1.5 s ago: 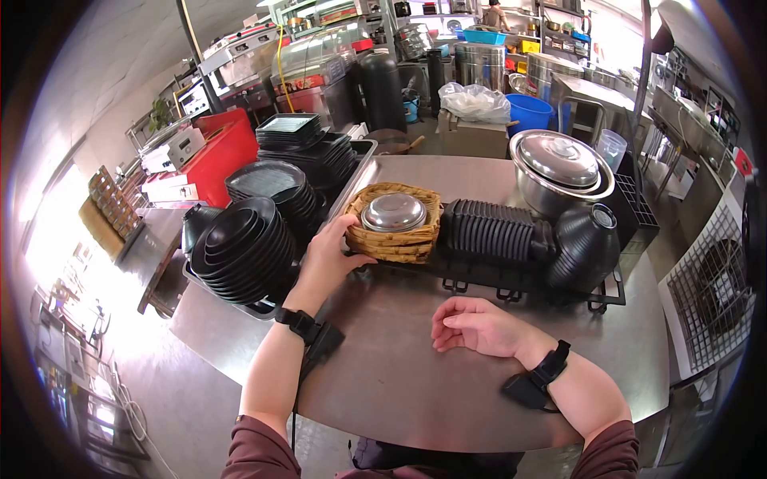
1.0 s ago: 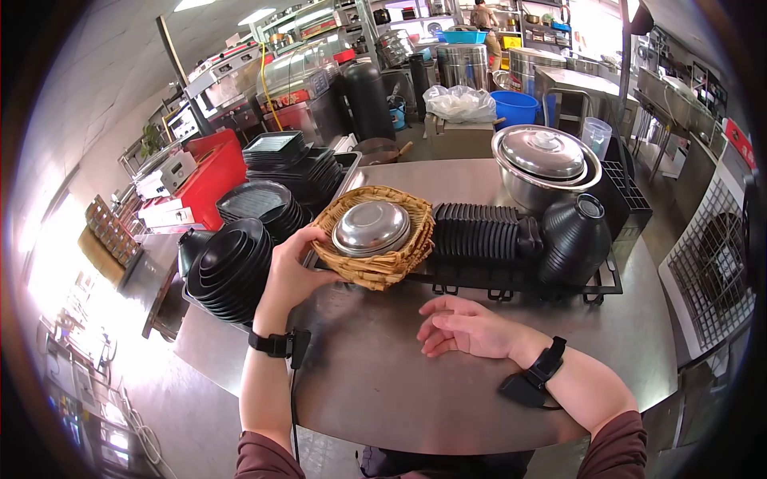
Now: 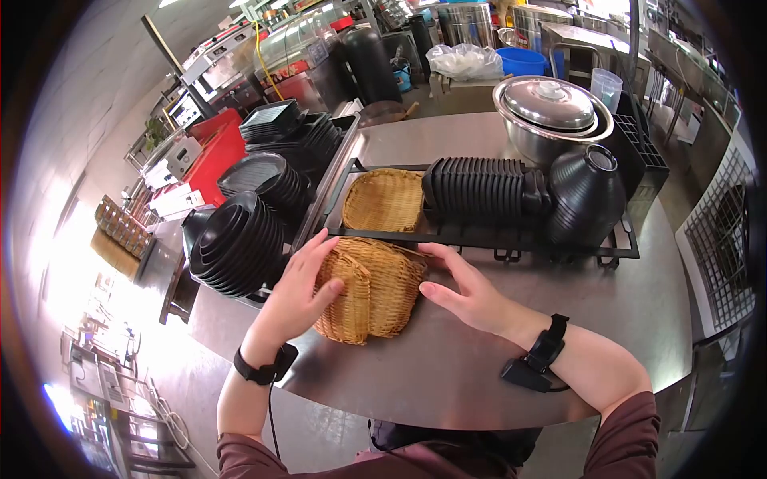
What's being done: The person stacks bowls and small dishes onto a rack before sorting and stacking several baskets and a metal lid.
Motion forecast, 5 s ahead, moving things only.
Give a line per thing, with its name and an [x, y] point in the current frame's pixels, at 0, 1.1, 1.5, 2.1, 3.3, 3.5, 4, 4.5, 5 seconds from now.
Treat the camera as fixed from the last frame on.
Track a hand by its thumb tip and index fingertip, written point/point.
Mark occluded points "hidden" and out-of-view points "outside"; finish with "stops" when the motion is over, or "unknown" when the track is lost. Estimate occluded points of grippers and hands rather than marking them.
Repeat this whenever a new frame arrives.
single wicker basket: [383, 200] [390, 193] [383, 188] [390, 174] [328, 286] [324, 275] [318, 281] stops
left hand: [337, 277]/[332, 241] [404, 234]/[405, 219] [403, 223]/[401, 219] [404, 201]/[406, 185] [326, 303]/[306, 255] [316, 289]/[306, 261] [408, 316]/[403, 255] [430, 166]/[415, 145] [463, 181]/[432, 164]
right hand: [422, 288]/[420, 250] [432, 278]/[425, 268] [432, 279]/[427, 274] [433, 280]/[425, 274] [423, 296]/[422, 272] [420, 310]/[417, 275] [495, 202]/[490, 187] [532, 197]/[544, 188] [492, 186]/[507, 160]

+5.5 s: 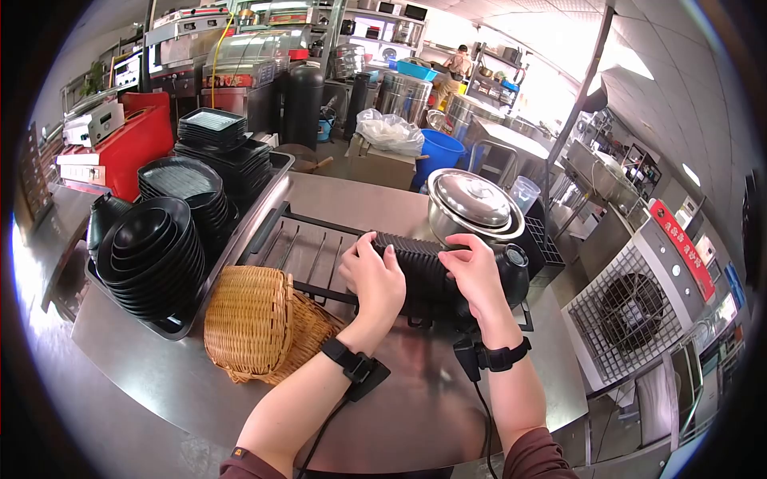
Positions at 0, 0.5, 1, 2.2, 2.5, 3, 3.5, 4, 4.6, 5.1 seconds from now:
stack of black rectangular dishes: [404, 263] [407, 258] [404, 255] [398, 273] [399, 274] [397, 272] [404, 321] [389, 335] [386, 329] [366, 344]
black rectangular dish: hidden hidden hidden hidden hidden hidden hidden [420, 286] [407, 289] [392, 297]
stack of black oblong dishes: [439, 269] [440, 266] [445, 260] [449, 272] [445, 275] [432, 297] [436, 301] [435, 339] [449, 349] [449, 349]
left hand: [392, 251]/[369, 235] [401, 255]/[372, 240] [419, 262]/[378, 243] [401, 301]/[380, 245] [402, 301]/[380, 244] [402, 302]/[385, 253] [405, 348]/[414, 313] [401, 361]/[390, 305] [385, 355]/[398, 329] [414, 427]/[435, 397]
right hand: [442, 255]/[447, 242] [441, 244]/[450, 238] [445, 271]/[447, 251] [444, 330]/[434, 271] [451, 291]/[444, 269] [450, 307]/[444, 271] [447, 320]/[444, 303] [446, 349]/[438, 315] [424, 312]/[424, 280] [422, 304]/[421, 297]

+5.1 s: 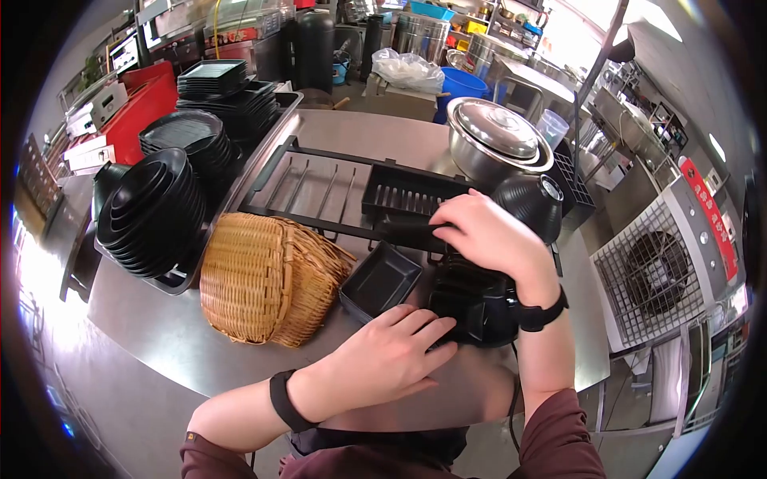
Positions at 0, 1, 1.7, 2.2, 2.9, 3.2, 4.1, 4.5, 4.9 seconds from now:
black rectangular dish: [407, 230] [422, 239] stops
stack of large black bowls: [530, 206] [530, 206] [536, 216] [563, 242] [561, 274] [574, 282] [581, 296] [573, 300] [573, 300]
small black bowl: hidden hidden hidden hidden [585, 294] [589, 287] [579, 245] [576, 245] [572, 244]
stack of small black bowls: hidden hidden hidden hidden [547, 232] [547, 232] [547, 232] [524, 230] [508, 228]
left hand: [429, 382]/[453, 348] [499, 350]/[534, 318] [540, 252]/[509, 178] [552, 281]/[572, 201] [571, 328]/[612, 317] [553, 317]/[589, 296] [559, 339]/[580, 320] [592, 243]/[591, 221] [535, 214]/[491, 193]
right hand: [441, 237]/[440, 229] [569, 217]/[560, 210] [571, 217]/[557, 217] [599, 219]/[579, 217] [594, 251]/[584, 244] [597, 252]/[580, 257] [599, 250]/[588, 252] [611, 245]/[602, 251] [597, 250]/[594, 251]

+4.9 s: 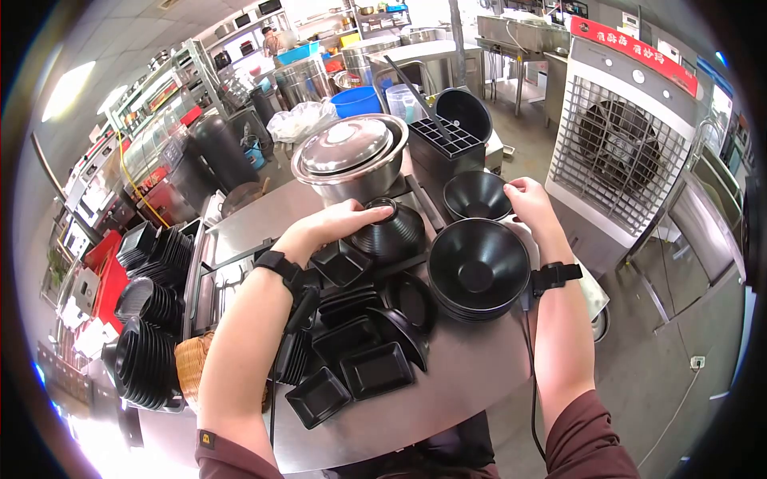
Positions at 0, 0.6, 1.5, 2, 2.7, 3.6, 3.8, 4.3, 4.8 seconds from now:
small black bowl: [477, 198] [476, 197] [477, 198] [476, 198] [493, 192] hidden hidden hidden hidden
stack of small black bowls: [389, 232] [395, 227] [395, 225] [388, 220] [451, 165] [469, 177] [471, 177] [481, 179] [487, 179]
left hand: [389, 210]/[358, 211] [408, 204]/[383, 209] [404, 187]/[376, 196] [406, 208]/[377, 177] [457, 209]/[487, 166] [469, 210]/[483, 179] stops
right hand: [506, 185]/[509, 187] [499, 190]/[507, 185] [496, 194]/[506, 183] [495, 193]/[506, 183] [510, 158]/[490, 163] [508, 164]/[492, 179] [507, 171]/[489, 181] [513, 180]/[500, 181] [519, 158]/[502, 166]

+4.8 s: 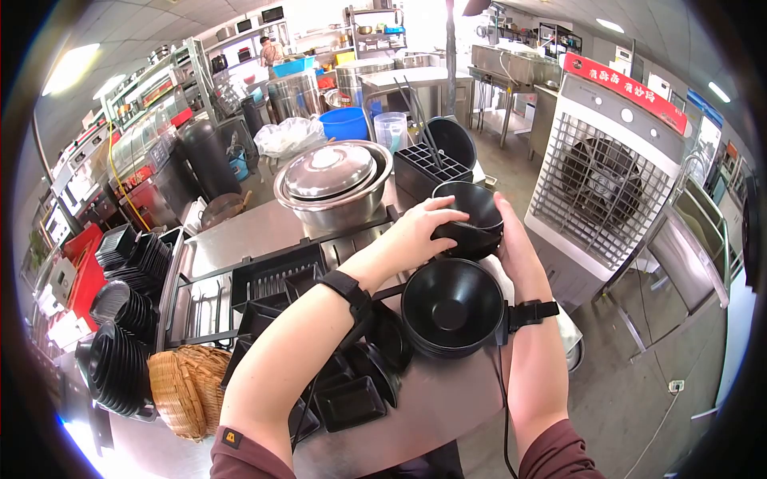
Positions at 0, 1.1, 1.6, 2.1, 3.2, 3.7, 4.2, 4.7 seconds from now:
stack of small black bowls: [467, 218] [472, 225] [470, 232] stops
left hand: [451, 248]/[463, 223] outside [213, 434]/[205, 439] [191, 414]/[193, 417] [185, 394]/[187, 399] [186, 392]/[189, 397] [196, 426]/[194, 439] [242, 465]/outside
right hand: [500, 199]/[483, 204] [504, 209]/[487, 211] [501, 220]/[483, 218] [514, 177]/[497, 195] [491, 163]/[468, 182] [477, 162]/[449, 188] [514, 171]/[495, 175] [270, 347]/[266, 305]

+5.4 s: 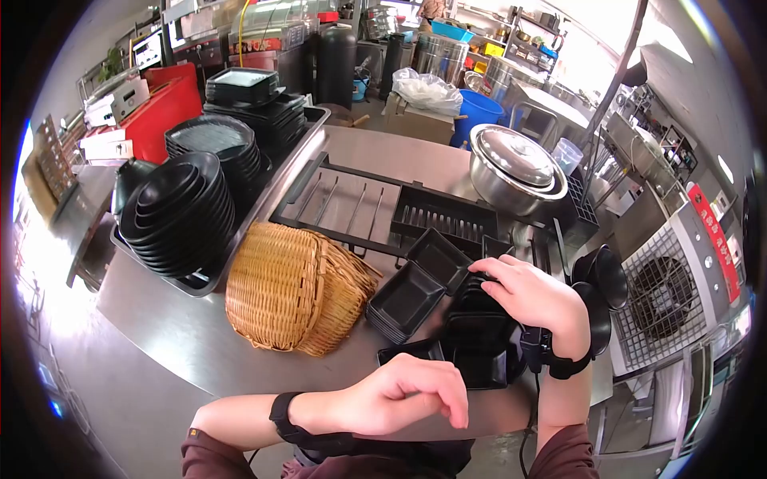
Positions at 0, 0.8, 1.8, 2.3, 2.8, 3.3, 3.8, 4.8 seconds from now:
stack of black rectangular dishes: [405, 303] [405, 303] [405, 303] [412, 298] [427, 301] [423, 295] [407, 308] [420, 196]
black rectangular dish: [439, 259] [437, 251] [472, 249] hidden hidden hidden hidden hidden
left hand: [441, 409]/[461, 427] [414, 172]/[426, 168] [392, 264]/[390, 253] [414, 324]/[407, 269] [420, 330]/[434, 266] [429, 321]/[458, 243] [443, 342]/[421, 297] [453, 205]/[435, 174]
right hand: [485, 283]/[477, 267] [469, 281]/[463, 267] [506, 233]/[496, 227] [459, 284]/[458, 268] [465, 303]/[452, 265] [498, 286]/[486, 258] [503, 288]/[497, 257] [519, 270]/[514, 243]

